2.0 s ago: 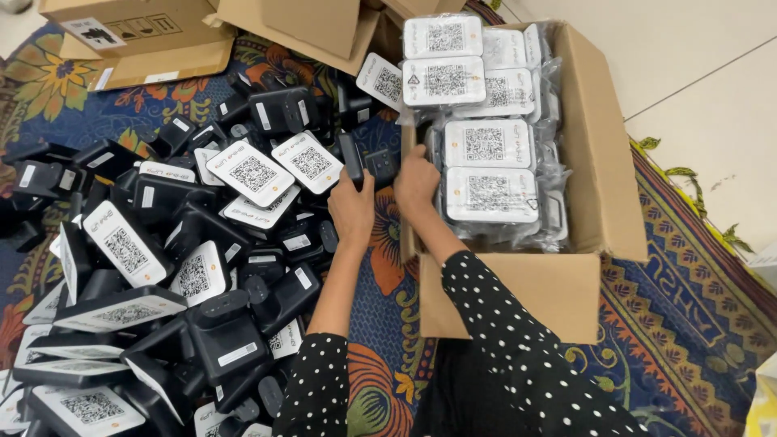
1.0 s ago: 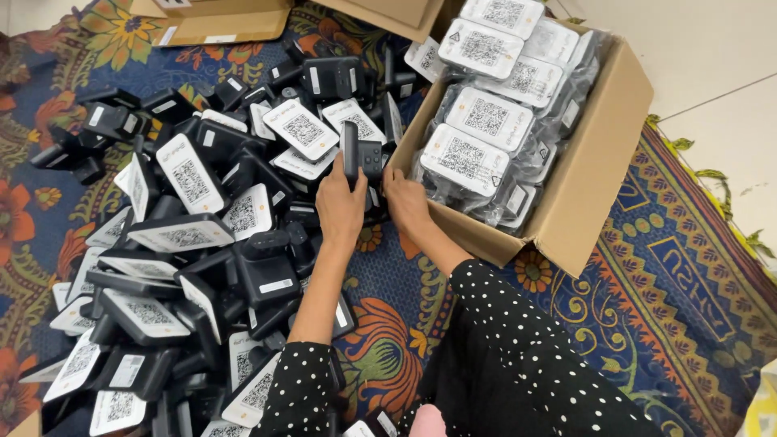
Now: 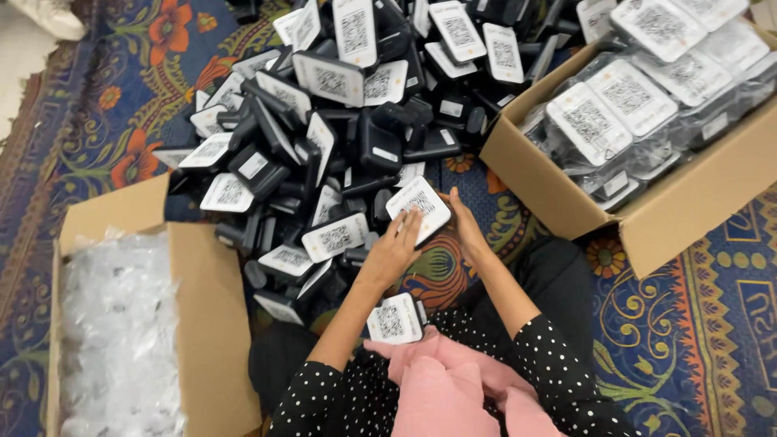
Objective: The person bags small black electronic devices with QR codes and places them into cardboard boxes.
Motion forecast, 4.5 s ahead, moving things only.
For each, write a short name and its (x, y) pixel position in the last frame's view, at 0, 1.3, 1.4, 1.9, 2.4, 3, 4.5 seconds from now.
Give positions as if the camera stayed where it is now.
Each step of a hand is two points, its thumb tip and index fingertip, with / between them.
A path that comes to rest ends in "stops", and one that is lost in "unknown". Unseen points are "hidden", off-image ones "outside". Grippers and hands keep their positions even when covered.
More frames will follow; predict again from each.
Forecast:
black device with white QR code face: (419, 209) (398, 299) (398, 299) (398, 299) (398, 299) hidden hidden
clear plastic bag: hidden (222, 268) (258, 258) (348, 264) (338, 244) (374, 272) (346, 271)
left hand: (419, 253)/(418, 213) (186, 279)/(186, 274) (227, 271)/(233, 271) (318, 250)/(322, 247) (281, 262)/(286, 251) (306, 269)/(318, 261) (288, 238)/(253, 228)
right hand: (454, 192)/(430, 195) (245, 287)/(253, 252) (270, 277)/(286, 234) (367, 258)/(376, 262) (402, 233)/(377, 242) (386, 257)/(368, 240) (431, 243)/(378, 230)

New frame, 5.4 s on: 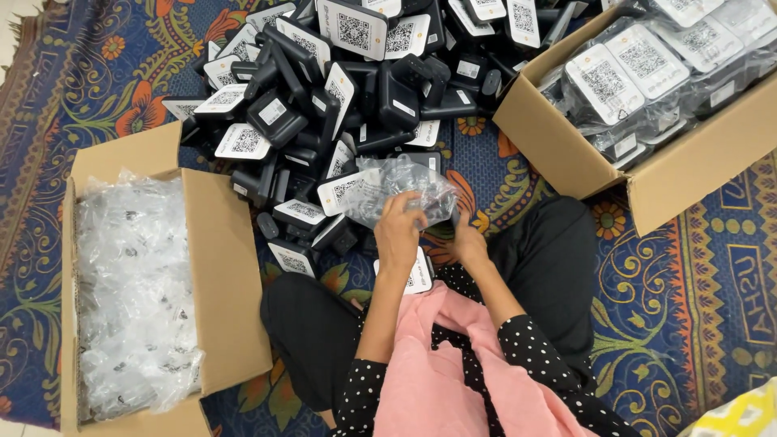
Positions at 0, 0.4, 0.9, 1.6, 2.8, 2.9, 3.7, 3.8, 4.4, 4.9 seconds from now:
black device with white QR code face: (447, 221) (460, 176) (421, 163) (411, 172) (407, 218) (406, 223) (429, 226) (435, 215) (550, 179) (655, 127)
clear plastic bag: (403, 192) (394, 179) (377, 194) (383, 167) (405, 201) (406, 209) (428, 219) (435, 216) (550, 181) (658, 125)
left hand: (411, 223)/(421, 222) (371, 198)/(386, 175) (351, 178)/(369, 144) (398, 203)/(415, 158) (403, 193)/(388, 153) (410, 198)/(386, 150) (429, 210)/(409, 175) (423, 189)/(411, 175) (532, 147)/(521, 138) (625, 127)/(599, 107)
right hand: (449, 245)/(468, 212) (465, 188)/(473, 176) (450, 195)/(443, 185) (429, 211)/(414, 197) (428, 191)/(415, 181) (427, 186)/(418, 181) (420, 166)/(419, 150) (435, 166)/(419, 163) (570, 149)/(554, 154) (688, 116)/(666, 117)

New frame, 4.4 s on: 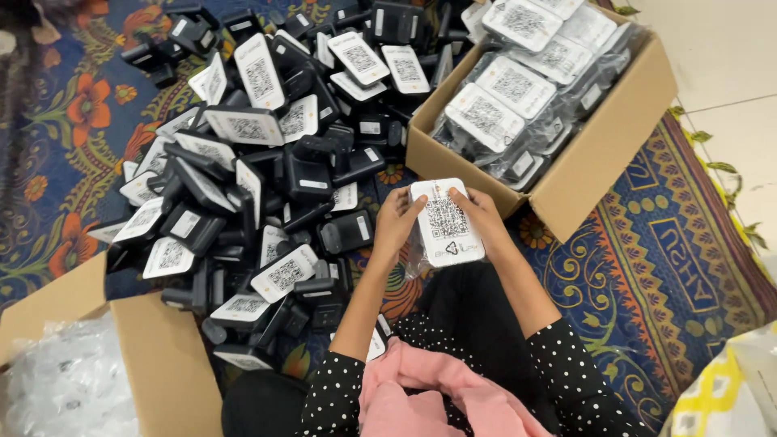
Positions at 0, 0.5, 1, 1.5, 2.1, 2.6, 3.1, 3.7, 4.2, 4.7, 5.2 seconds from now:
black device with white QR code face: (446, 222) (509, 158) (492, 55) (494, 49) (492, 60) (492, 62) (476, 61) stops
clear plastic bag: (443, 226) (506, 159) (492, 55) (494, 49) (492, 60) (492, 62) (476, 61) stops
clear plastic bag: hidden hidden hidden hidden hidden hidden hidden hidden (84, 426) outside (165, 369)
left hand: (422, 197)/(414, 190) (490, 160)/(468, 145) (468, 36)/(465, 38) (488, 46)/(479, 10) (475, 52)/(474, 24) (474, 56)/(471, 31) (431, 126)/(414, 98) (127, 365)/(102, 361) (116, 423)/(85, 418) outside (170, 379)/(156, 367)
right hand: (453, 191)/(444, 197) (540, 132)/(526, 136) (503, 68)/(512, 60) (504, 65)/(513, 58) (503, 70)/(516, 71) (503, 64)/(537, 54) (462, 112)/(523, 75) (174, 362)/(163, 341) (139, 431)/(124, 414) (146, 411)/(144, 393) (193, 340)/(187, 339)

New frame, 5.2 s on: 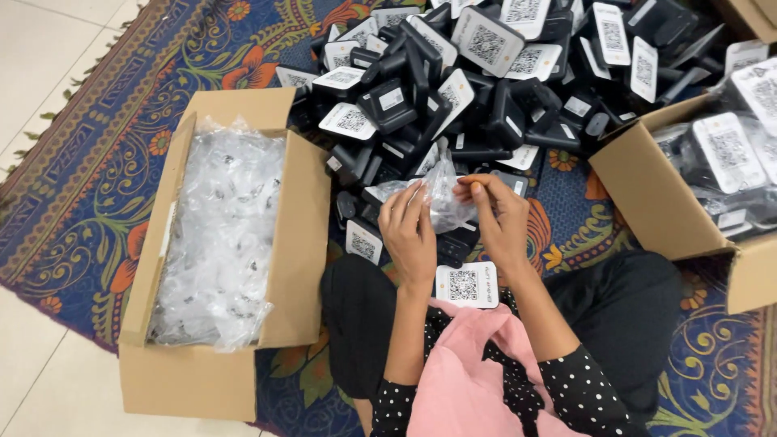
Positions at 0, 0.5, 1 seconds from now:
clear plastic bag: (431, 194) (495, 190) (493, 210)
left hand: (426, 204)/(425, 188) (552, 253)/(565, 232) (456, 198)/(431, 181)
right hand: (475, 184)/(462, 181) (514, 207)/(495, 187) (497, 232)/(489, 185)

